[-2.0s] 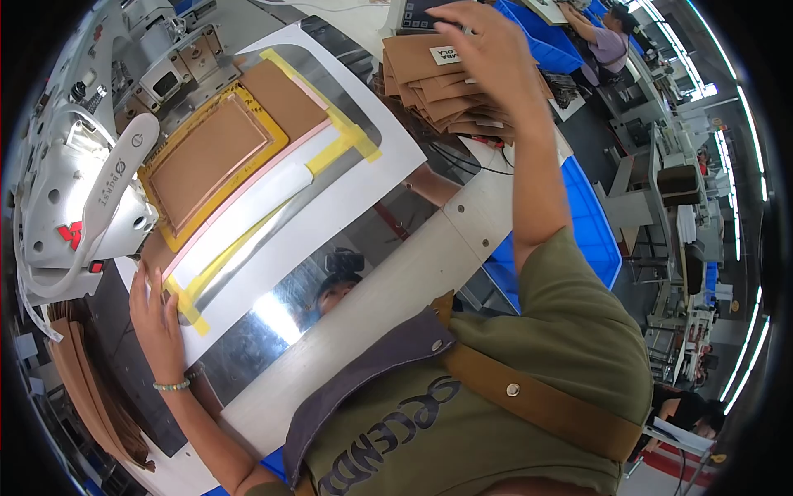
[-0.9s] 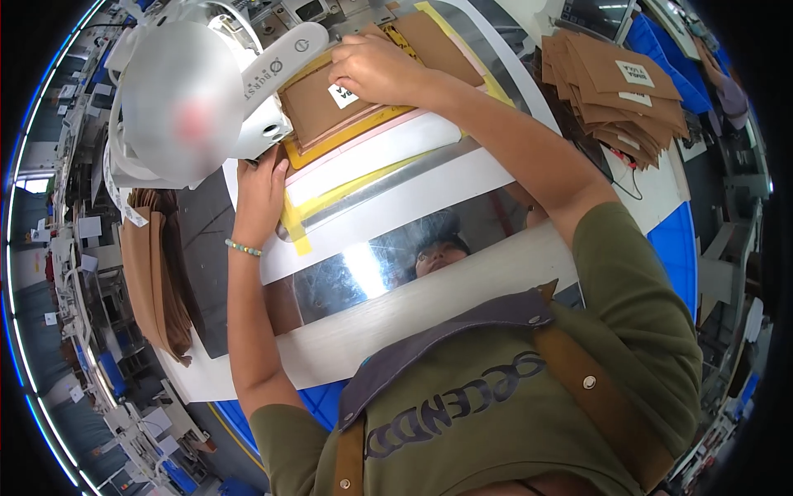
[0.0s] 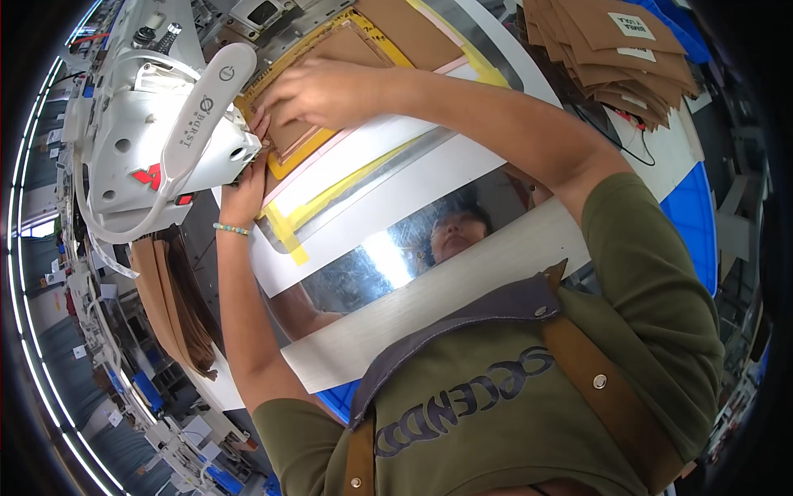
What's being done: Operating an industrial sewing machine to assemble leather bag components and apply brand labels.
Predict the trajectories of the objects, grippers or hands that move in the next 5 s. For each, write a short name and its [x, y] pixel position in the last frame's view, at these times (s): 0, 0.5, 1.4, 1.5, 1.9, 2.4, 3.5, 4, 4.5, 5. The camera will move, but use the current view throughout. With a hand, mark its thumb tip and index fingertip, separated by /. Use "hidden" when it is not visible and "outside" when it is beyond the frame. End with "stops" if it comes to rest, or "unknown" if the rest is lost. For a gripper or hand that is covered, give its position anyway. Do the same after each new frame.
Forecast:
small brown pocket piece with white label: [320, 89] [322, 79] [325, 79] [323, 80] [323, 82] [321, 80] [318, 72] [322, 74] [334, 93] [348, 133]
left hand: [269, 144]/[271, 115] [225, 159]/[219, 144] [235, 138]/[237, 119] [226, 153]/[226, 136] [262, 138]/[265, 116] [257, 120]/[258, 105] [263, 144]/[257, 118] [257, 140]/[253, 112] [248, 158]/[242, 144] [244, 184]/[244, 174]
right hand: [303, 118]/[284, 123] [309, 132]/[286, 152] [306, 129]/[280, 143] [308, 130]/[282, 144] [311, 130]/[289, 142] [311, 126]/[290, 138] [308, 127]/[290, 140] [304, 130]/[287, 142] [315, 138]/[300, 149] [323, 134]/[297, 142]

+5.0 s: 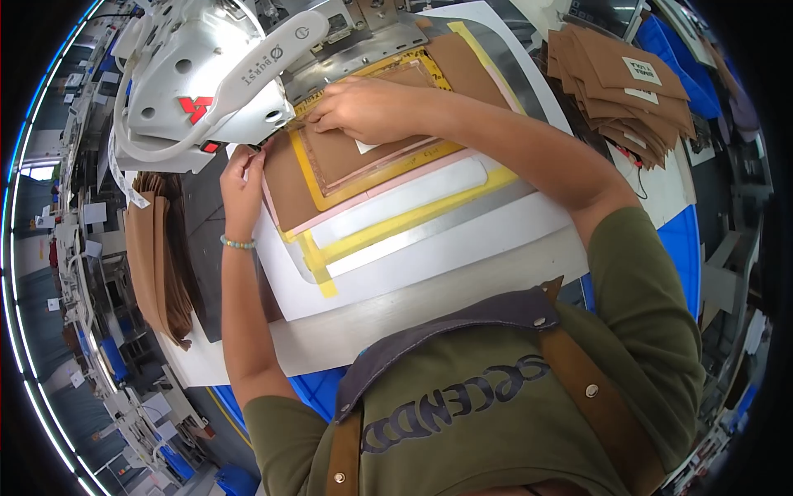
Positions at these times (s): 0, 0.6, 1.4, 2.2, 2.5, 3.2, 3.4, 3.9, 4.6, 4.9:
left hand: [258, 159]/[260, 150] [299, 187]/[307, 170] [343, 173]/[348, 140] [372, 149]/[377, 127] [377, 149]/[380, 127] [418, 133]/[413, 96] [419, 133]/[414, 92] [419, 132]/[416, 90] [377, 155]/[365, 123] [376, 154]/[362, 121]
right hand: [346, 125]/[320, 128] [582, 445]/[561, 482] [447, 111]/[424, 93] [428, 56]/[418, 53] [411, 67]/[413, 68] [416, 71]/[417, 71] [433, 65]/[428, 64] [443, 98]/[419, 83] [446, 95]/[421, 81] [447, 94]/[424, 83]

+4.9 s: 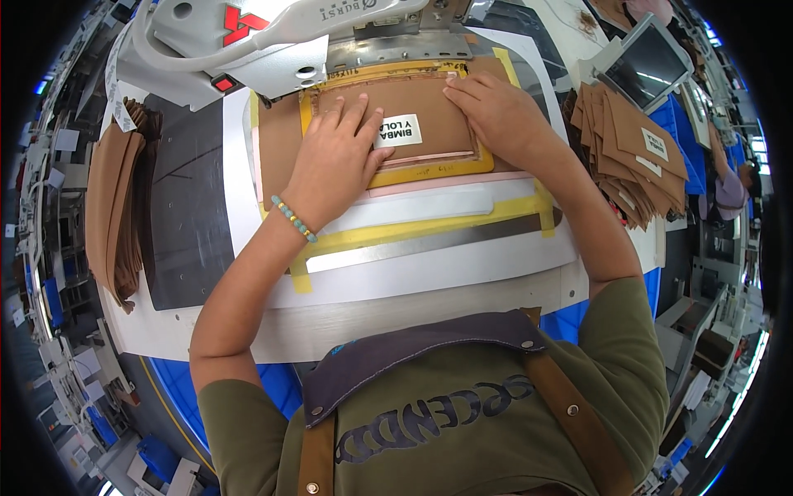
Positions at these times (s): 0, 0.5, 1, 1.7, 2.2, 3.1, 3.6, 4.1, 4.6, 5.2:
small brown pocket piece with white label: [393, 122] [392, 120] [371, 122] [327, 133] [293, 143] [279, 139] [278, 140] [280, 125] [276, 101] [269, 84]
left hand: [382, 148]/[378, 110] [379, 147]/[375, 109] [371, 148]/[358, 112] [369, 147]/[357, 113] [346, 139]/[340, 110] [301, 194]/[311, 159] [314, 204]/[328, 160] [314, 184]/[323, 144] [313, 142]/[319, 111] [251, 120]/[260, 99]
right hand: [470, 110]/[451, 92] [470, 111]/[450, 92] [450, 114]/[433, 94] [398, 117]/[382, 100] [362, 125]/[350, 107] [360, 150]/[318, 140] [360, 186]/[329, 172] [408, 133]/[384, 121] [419, 113]/[404, 105] [409, 122]/[394, 112]

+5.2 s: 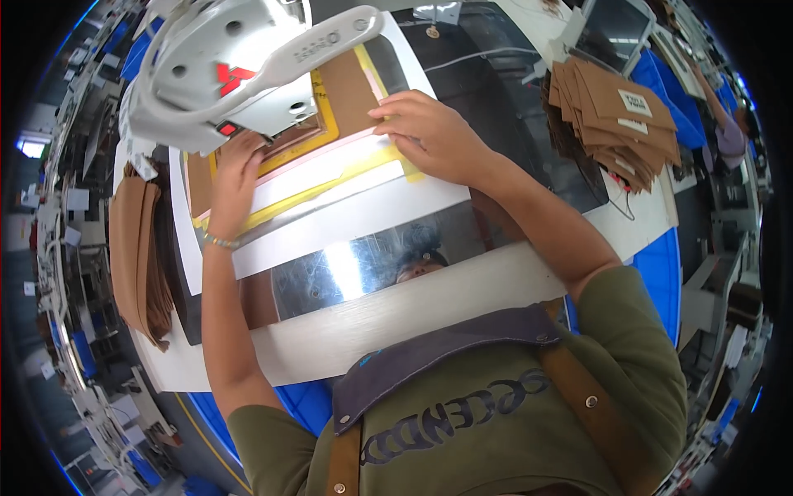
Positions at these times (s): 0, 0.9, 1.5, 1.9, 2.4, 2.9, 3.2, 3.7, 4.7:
small brown pocket piece with white label: [266, 124] [295, 121] [295, 121] [249, 172] [210, 249] [215, 387] [298, 409] [301, 406] hidden
large brown panel: [275, 124] [275, 124] [375, 88] [255, 175] [212, 243] [211, 377] [290, 413] [279, 398] hidden
left hand: [255, 159]/[260, 139] [225, 183]/[221, 166] [287, 140]/[276, 139] [193, 253]/[186, 223] [179, 311]/[174, 298] [212, 440]/[192, 436] [297, 438]/[284, 439] [275, 398]/[260, 399] [253, 389]/[251, 391]
right hand: [398, 136]/[382, 130] [426, 129]/[412, 114] [490, 112]/[493, 102] [505, 126]/[497, 107] [425, 164]/[396, 150] [428, 146]/[399, 133] [429, 146]/[398, 132] [429, 148]/[403, 132] [421, 166]/[394, 145]

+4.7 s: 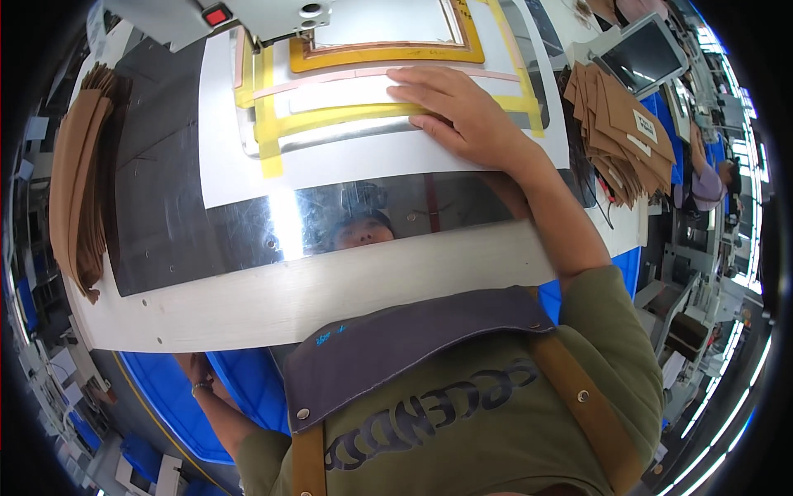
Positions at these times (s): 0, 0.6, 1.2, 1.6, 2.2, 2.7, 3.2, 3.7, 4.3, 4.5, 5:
small white strip: hidden hidden hidden hidden [325, 82] [333, 95] [338, 94] [338, 98] [443, 66] [433, 68] [410, 74]
left hand: [187, 344]/[185, 346] [273, 139]/[271, 98] [320, 117]/[309, 101] [322, 110]/[308, 102] [299, 84]/[297, 83] [317, 103]/[319, 87] [319, 103]/[319, 95] [314, 103]/[310, 98] [291, 110]/[285, 80] [303, 116]/[286, 78] [304, 116]/[286, 73]
right hand: [417, 120]/[392, 90] [417, 99]/[399, 80] [406, 95]/[394, 68] [347, 101]/[356, 85] [354, 86]/[359, 79] [348, 103]/[358, 89] [346, 91]/[353, 80] [349, 92]/[349, 83] [404, 28]/[406, 32] [368, 40]/[367, 42] [347, 30]/[345, 33]

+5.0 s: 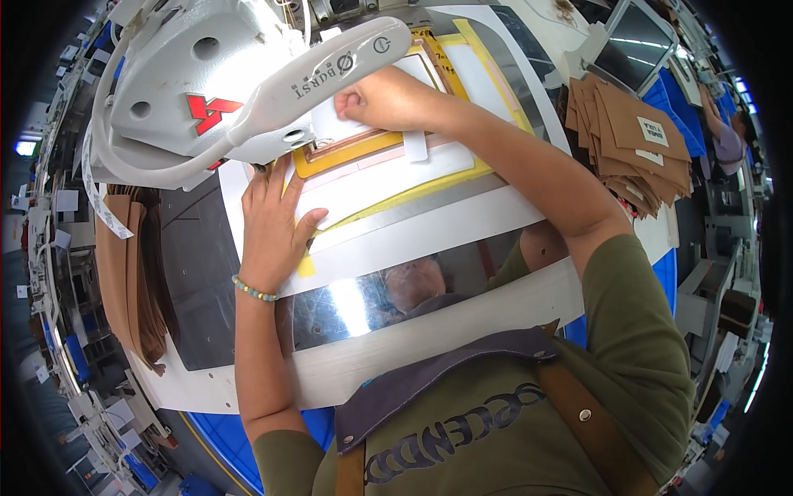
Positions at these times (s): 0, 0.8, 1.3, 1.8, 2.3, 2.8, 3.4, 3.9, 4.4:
large brown panel: hidden hidden hidden hidden hidden hidden hidden [118, 263] [106, 246]
small white strip: [414, 141] [411, 142] [440, 101] [441, 103] hidden hidden hidden hidden hidden
left hand: [325, 208]/[299, 164] [328, 203]/[302, 159] [325, 197]/[300, 164] [322, 195]/[298, 158] [327, 194]/[303, 160] [332, 191]/[308, 158] [327, 193]/[295, 153] [130, 257]/[116, 250] [98, 264]/[97, 262]
right hand: [343, 111]/[343, 113] [338, 134]/[335, 135] [441, 95]/[439, 97] [442, 100]/[439, 102] [444, 98]/[446, 104] [318, 145]/[339, 138] [354, 112]/[359, 98] unknown

